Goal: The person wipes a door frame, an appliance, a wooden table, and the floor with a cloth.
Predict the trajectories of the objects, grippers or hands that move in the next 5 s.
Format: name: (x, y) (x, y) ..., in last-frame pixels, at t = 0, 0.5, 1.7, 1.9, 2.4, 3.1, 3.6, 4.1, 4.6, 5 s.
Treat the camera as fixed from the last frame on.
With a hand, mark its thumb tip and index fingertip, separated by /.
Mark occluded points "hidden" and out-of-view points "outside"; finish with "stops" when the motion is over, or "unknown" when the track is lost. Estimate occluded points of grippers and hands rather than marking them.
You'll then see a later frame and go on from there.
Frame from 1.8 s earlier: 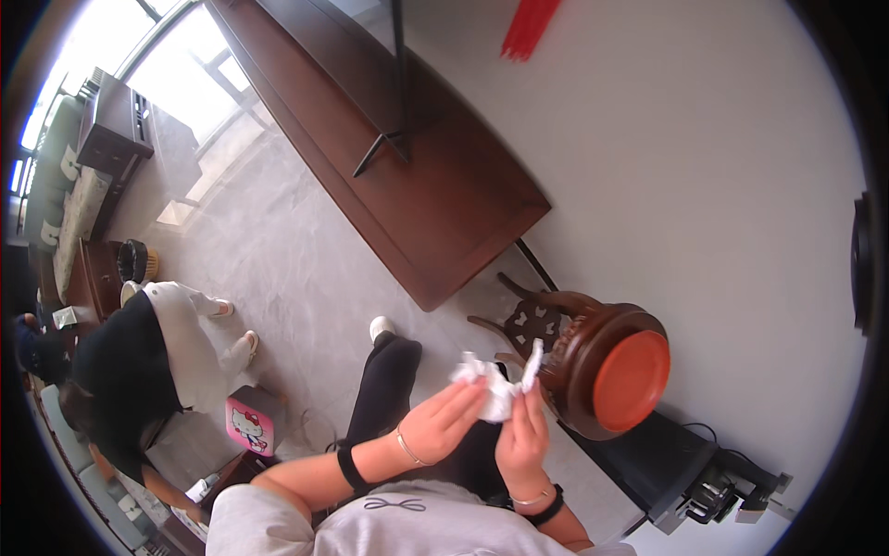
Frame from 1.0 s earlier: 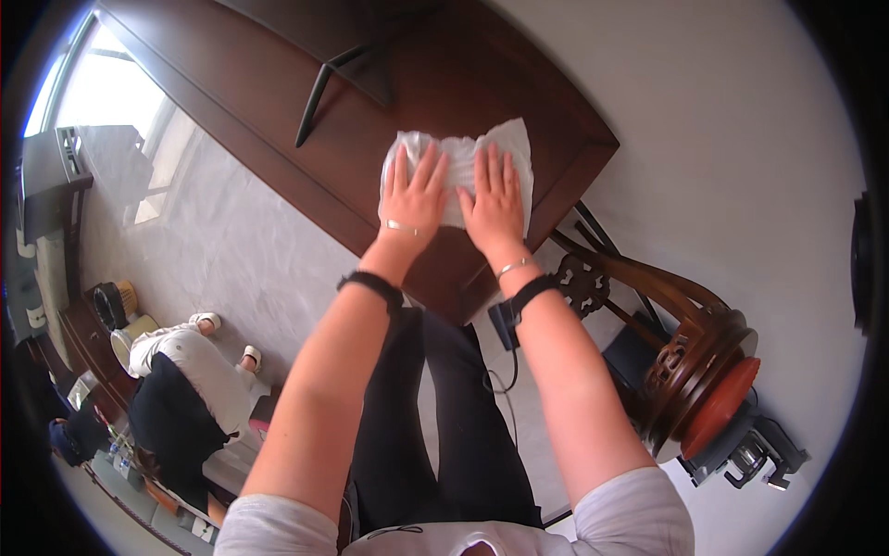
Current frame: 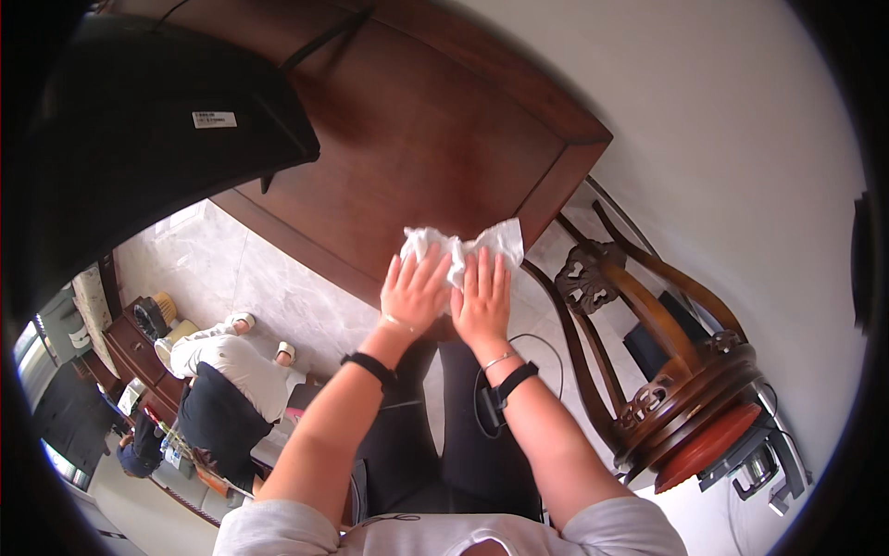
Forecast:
white cloth: (463, 254) (383, 219) (226, 155) (226, 154) (169, 120) (150, 83) (143, 83) (153, 79) (157, 89) (160, 126)
left hand: (447, 288)/(446, 255) (373, 245)/(359, 210) (222, 169)/(196, 150) (224, 171)/(212, 145) (168, 127)/(162, 109) (146, 85)/(145, 73) (142, 82)/(141, 68) (152, 78)/(153, 62) (158, 91)/(158, 74) (163, 134)/(166, 114)
right hand: (456, 286)/(471, 253) (381, 253)/(388, 216) (241, 166)/(235, 132) (241, 169)/(233, 132) (177, 130)/(167, 106) (151, 91)/(147, 72) (144, 88)/(141, 70) (153, 84)/(153, 65) (154, 97)/(158, 78) (154, 140)/(162, 120)

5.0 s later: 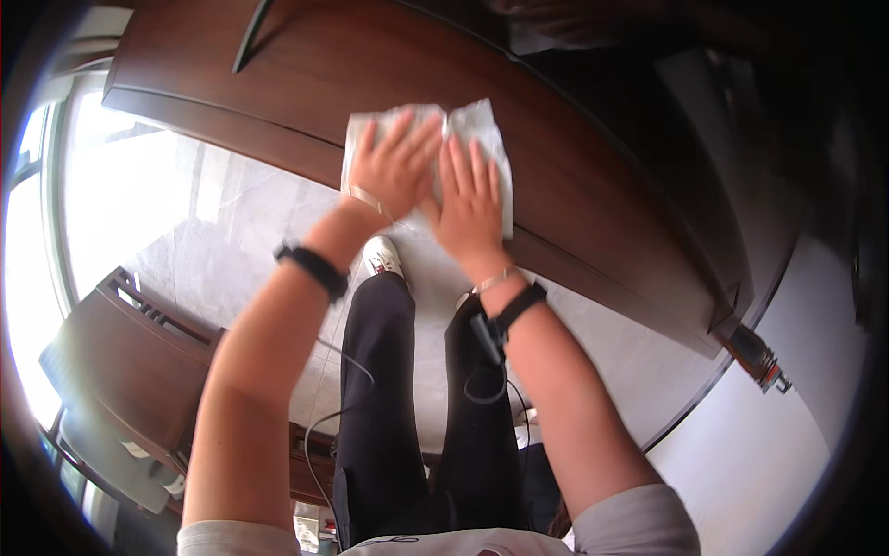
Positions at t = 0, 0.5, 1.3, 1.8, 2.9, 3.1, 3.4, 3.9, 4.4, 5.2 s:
white cloth: (429, 160) (492, 178) (593, 201) (591, 215) (632, 263) (663, 256) (673, 272) (698, 291) (695, 301) (615, 208)
left hand: (425, 177)/(439, 131) (480, 200)/(495, 160) (583, 202)/(602, 172) (576, 216)/(604, 190) (609, 279)/(636, 255) (651, 260)/(678, 242) (652, 282)/(674, 264) (690, 295)/(708, 282) (687, 309)/(704, 300) (600, 211)/(630, 186)
right hand: (423, 191)/(444, 145) (477, 214)/(506, 173) (588, 216)/(621, 193) (588, 228)/(618, 205) (634, 274)/(656, 258) (668, 264)/(688, 251) (673, 280)/(691, 271) (703, 298)/(715, 294) (699, 308)/(712, 301) (625, 210)/(650, 192)

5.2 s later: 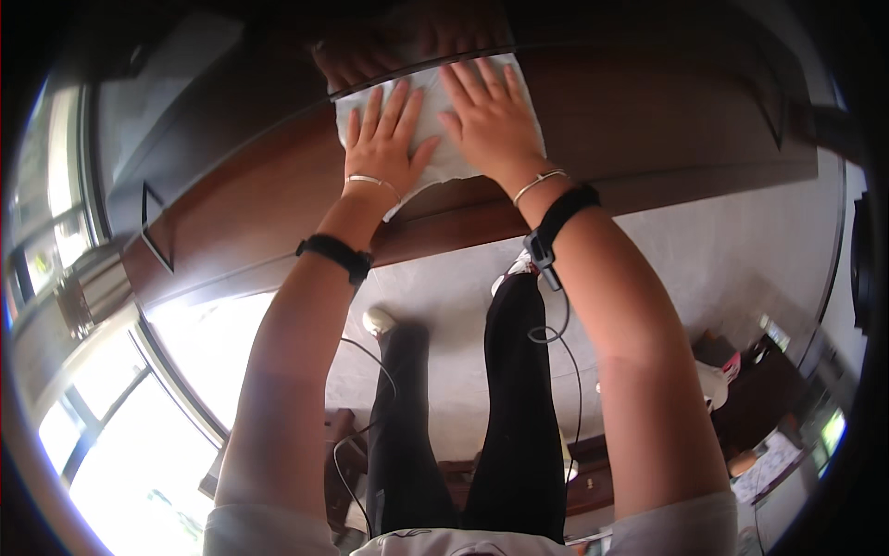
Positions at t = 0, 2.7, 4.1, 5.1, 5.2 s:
white cloth: (435, 128) (166, 249) (181, 290) (182, 310) (185, 304)
left hand: (433, 144)/(424, 94) (170, 252)/(161, 236) (189, 300)/(176, 281) (178, 304)/(170, 290) (175, 291)/(167, 275)
right hand: (446, 118)/(450, 74) (166, 252)/(158, 234) (180, 296)/(173, 278) (173, 301)/(165, 287) (168, 293)/(158, 280)

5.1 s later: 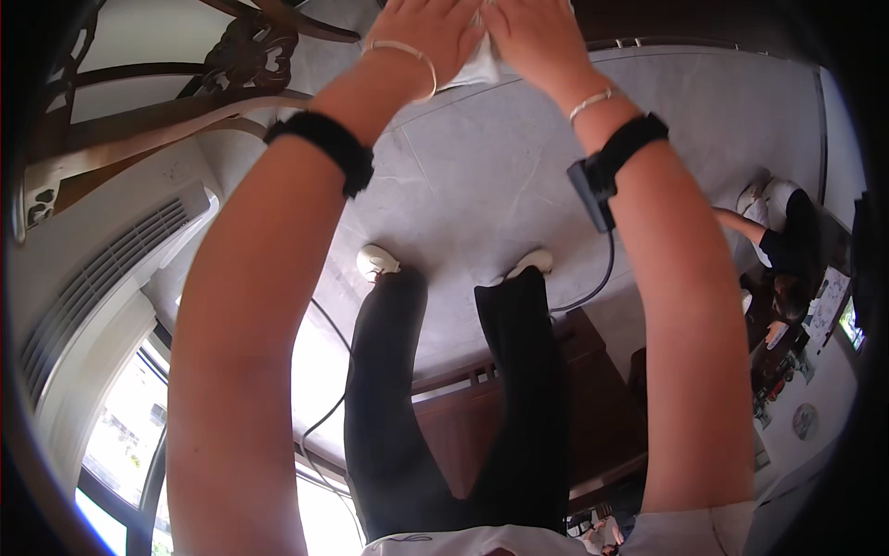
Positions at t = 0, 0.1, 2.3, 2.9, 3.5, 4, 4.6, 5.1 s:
white cloth: (472, 53) (477, 46) hidden (442, 215) (444, 201) (441, 197) (434, 162) (484, 179)
left hand: (476, 30)/outside outside unknown
right hand: (489, 9)/outside outside (522, 82)/(536, 56) (442, 216)/(461, 207) (454, 198)/(476, 191) (440, 205)/(462, 194) (432, 170)/(452, 156) (483, 186)/(503, 177)

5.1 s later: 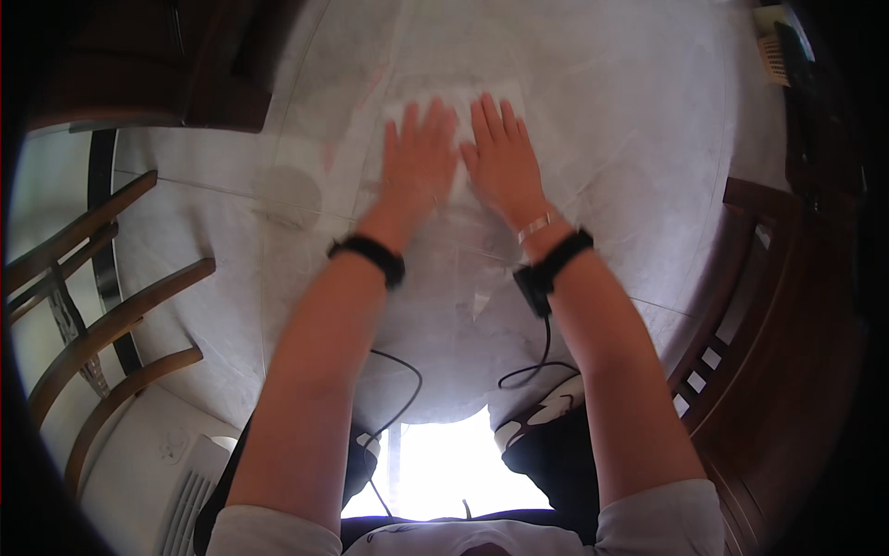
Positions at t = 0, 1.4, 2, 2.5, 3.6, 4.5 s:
white cloth: (456, 139) (333, 230) (226, 183) (206, 154) (357, 310) (270, 381)
left hand: (452, 153)/(442, 113) (340, 236)/(316, 200) (233, 183)/(203, 173) (204, 148)/(181, 141) (377, 318)/(341, 307) (288, 387)/(261, 377)
right hand: (466, 149)/(475, 108) (339, 235)/(332, 197) (238, 181)/(223, 154) (211, 148)/(200, 126) (372, 314)/(342, 293) (285, 397)/(265, 384)

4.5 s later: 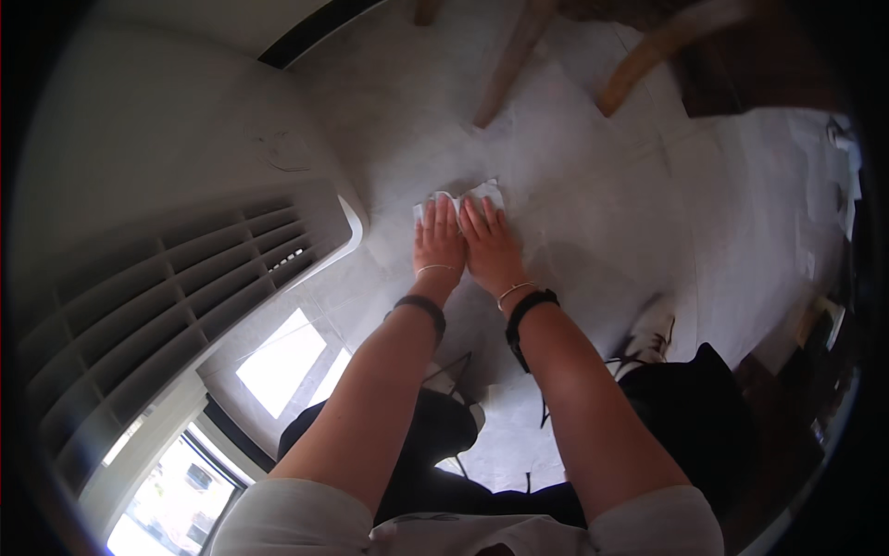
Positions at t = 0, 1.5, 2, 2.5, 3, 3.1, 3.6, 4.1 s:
white cloth: (460, 215) (344, 46) (384, 119) (419, 142) (404, 60) (406, 66) (420, 226) (401, 183)
left hand: (459, 237)/(445, 203) (332, 41)/(311, 31) (384, 129)/(353, 113) (421, 159)/(402, 128) (400, 60)/(384, 33) (403, 67)/(384, 39) (427, 242)/(395, 217) (410, 205)/(379, 177)
right hand: (463, 243)/(461, 214) (338, 41)/(342, 18) (393, 125)/(385, 94) (425, 159)/(426, 124) (403, 62)/(419, 32) (407, 70)/(417, 39) (434, 243)/(426, 209) (418, 202)/(409, 168)

